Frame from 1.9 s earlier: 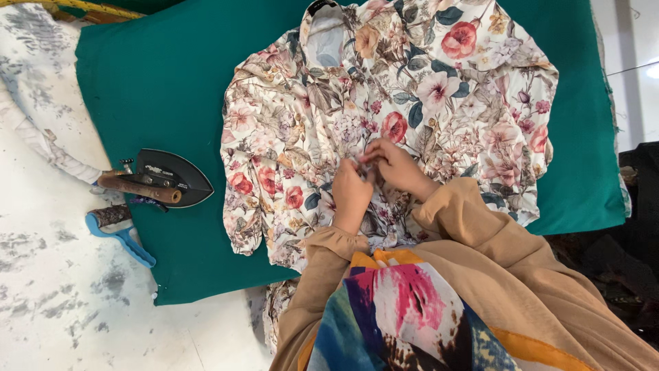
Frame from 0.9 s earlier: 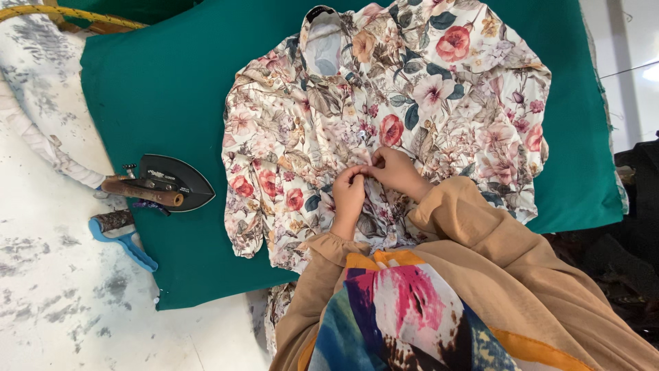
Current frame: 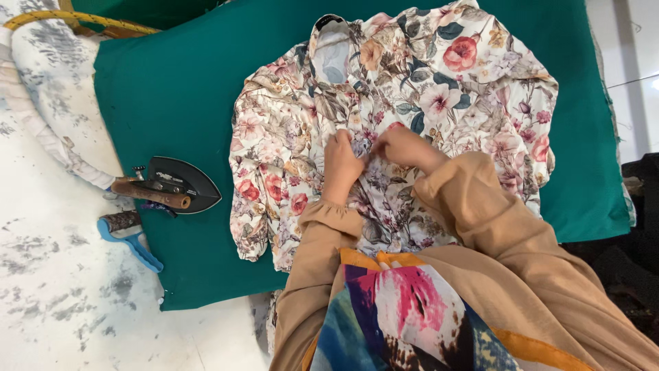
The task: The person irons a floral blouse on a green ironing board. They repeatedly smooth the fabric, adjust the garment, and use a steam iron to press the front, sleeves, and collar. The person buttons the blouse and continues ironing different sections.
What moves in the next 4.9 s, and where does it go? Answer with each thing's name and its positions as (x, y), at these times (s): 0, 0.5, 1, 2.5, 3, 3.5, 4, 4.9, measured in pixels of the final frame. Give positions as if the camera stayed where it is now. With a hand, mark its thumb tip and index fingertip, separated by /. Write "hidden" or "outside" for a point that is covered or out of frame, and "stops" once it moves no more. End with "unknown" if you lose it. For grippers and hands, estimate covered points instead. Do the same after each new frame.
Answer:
left hand: (369, 153)/(350, 139) (358, 147)/(355, 143) (358, 147)/(357, 143) (343, 125)/(344, 117) (350, 118)/(343, 114) (350, 111)/(348, 108) (353, 114)/(347, 114) (347, 113)/(345, 112)
right hand: (384, 150)/(372, 148) (370, 142)/(370, 138) (368, 142)/(369, 139) (367, 133)/(367, 125) (366, 110)/(363, 102) (359, 111)/(363, 107) stops

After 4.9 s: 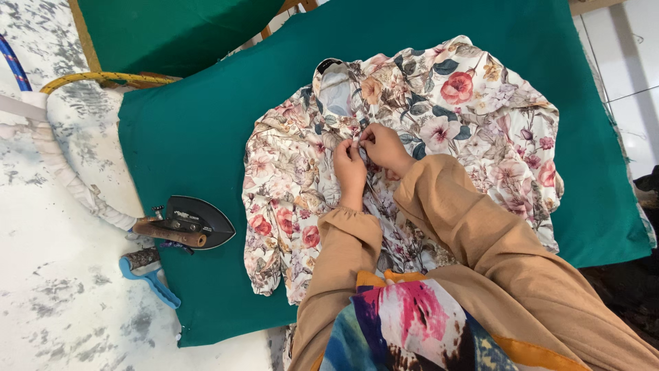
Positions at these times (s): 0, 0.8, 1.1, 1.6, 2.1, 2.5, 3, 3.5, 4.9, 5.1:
floral blouse: (399, 163) (401, 163) (399, 163) (399, 163) (399, 161) (398, 161) (407, 150) (501, 178) (473, 189) (474, 198)
left hand: (353, 142)/(351, 142) (366, 155)/(360, 143) (358, 144)/(355, 140) (353, 121)/(347, 120) (337, 115)/(336, 116) (327, 118)/(325, 124) (250, 273)/(265, 274) (275, 231)/(272, 231) (246, 268)/(237, 266) (220, 291)/(215, 291)
right hand: (364, 142)/(364, 138) (366, 137)/(372, 134) (365, 138)/(368, 129) (362, 143)/(359, 122) (361, 142)/(358, 120) (361, 140)/(359, 119) (520, 166)/(560, 137) (591, 167)/(605, 148) (573, 125)/(560, 130) (584, 87)/(573, 94)

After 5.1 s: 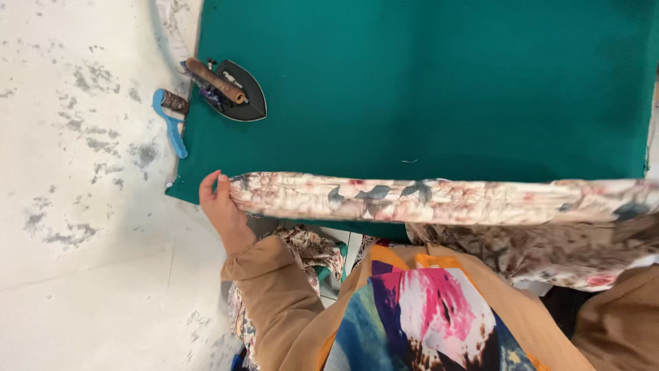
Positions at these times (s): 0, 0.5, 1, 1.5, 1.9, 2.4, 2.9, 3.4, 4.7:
floral blouse: (484, 211) (477, 182) (517, 181) (522, 188) (519, 183) (530, 166) (531, 159) (519, 161) (484, 174)
left hand: (227, 173)/(222, 171) (291, 120)/(286, 116) (310, 116)/(307, 114) (322, 113)/(319, 114) (326, 124)/(323, 124) (325, 148)/(324, 142) (311, 134)/(313, 134) (313, 143)/(312, 143) (239, 112)/(243, 97)
right hand: (637, 153)/(623, 157) (585, 110)/(583, 114) (465, 189)/(491, 181) (484, 250)/(471, 212) (332, 128)/(335, 112) (341, 138)/(331, 141) (311, 120)/(325, 116) (324, 109)/(317, 112) (330, 145)/(325, 125)

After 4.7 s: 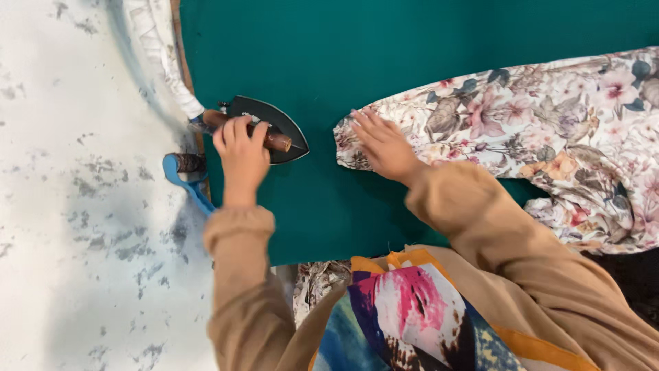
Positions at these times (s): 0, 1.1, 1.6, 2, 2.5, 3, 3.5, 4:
floral blouse: (541, 134) (530, 143) (551, 163) (561, 162) (524, 158) (536, 169) (547, 163) (530, 161)
black steam iron with wooden handle: (259, 131) (412, 122) (370, 174) (488, 178) (461, 129) (547, 76) (589, 70) (525, 76)
left hand: (262, 144)/(264, 127) (415, 134)/(425, 125) (364, 198)/(366, 173) (487, 182)/(492, 175) (445, 131)/(438, 111) (522, 84)/(532, 72) (536, 113)/(549, 58) (487, 112)/(487, 59)
right hand: (369, 150)/(360, 129) (560, 119)/(573, 113) (532, 215)/(529, 197) (563, 197)/(554, 184) (580, 76)/(587, 67) (609, 81)/(617, 74) outside (613, 63)/(613, 65)

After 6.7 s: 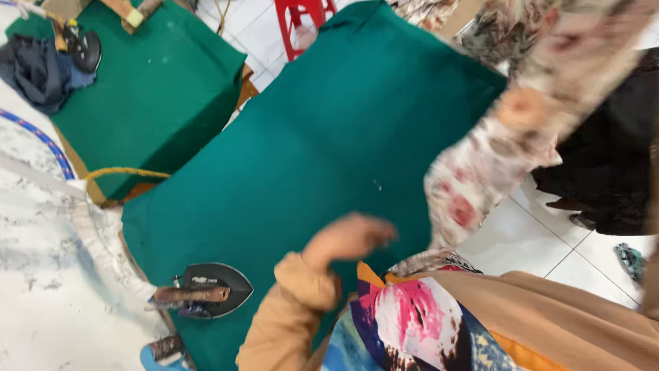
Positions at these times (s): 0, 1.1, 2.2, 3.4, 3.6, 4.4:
floral blouse: (520, 118) (346, 90) (409, 116) (392, 108) (394, 113) (405, 131)
left hand: (381, 239)/(393, 232) (212, 194)/(205, 173) (314, 264)/(302, 266) (315, 248)/(305, 252) (307, 247)/(301, 251) (229, 299)/(225, 279)
right hand: (584, 10)/outside (513, 33)/(513, 17) (421, 144)/(415, 142) (301, 223)/(299, 221) (293, 225)/(292, 221) (315, 253)/(297, 235)

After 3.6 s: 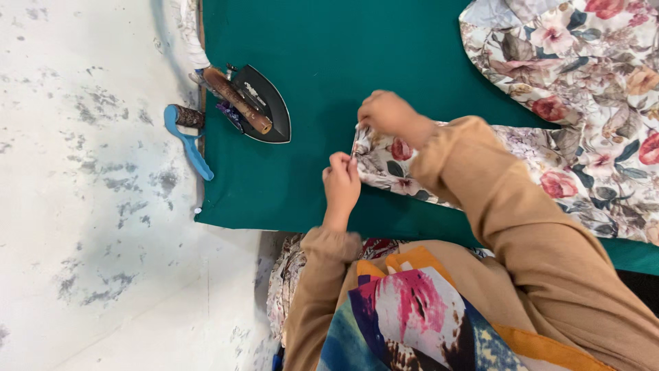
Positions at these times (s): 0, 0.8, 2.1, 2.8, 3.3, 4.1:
floral blouse: (577, 118) (559, 147) (555, 174) (548, 169) (548, 148) (516, 163)
black steam iron with wooden handle: (250, 104) (250, 104) (435, 155) (431, 195) (441, 137) (460, 168)
left hand: (355, 159)/(348, 158) (259, 144)/(268, 125) (417, 186)/(444, 163) (415, 221)/(425, 184) (434, 156)/(449, 127) (450, 187)/(462, 168)
right hand: (361, 127)/(363, 123) (356, 168)/(355, 138) (604, 218)/(658, 220) (611, 226)/(632, 222) (526, 128)/(529, 118) (628, 244)/(646, 247)

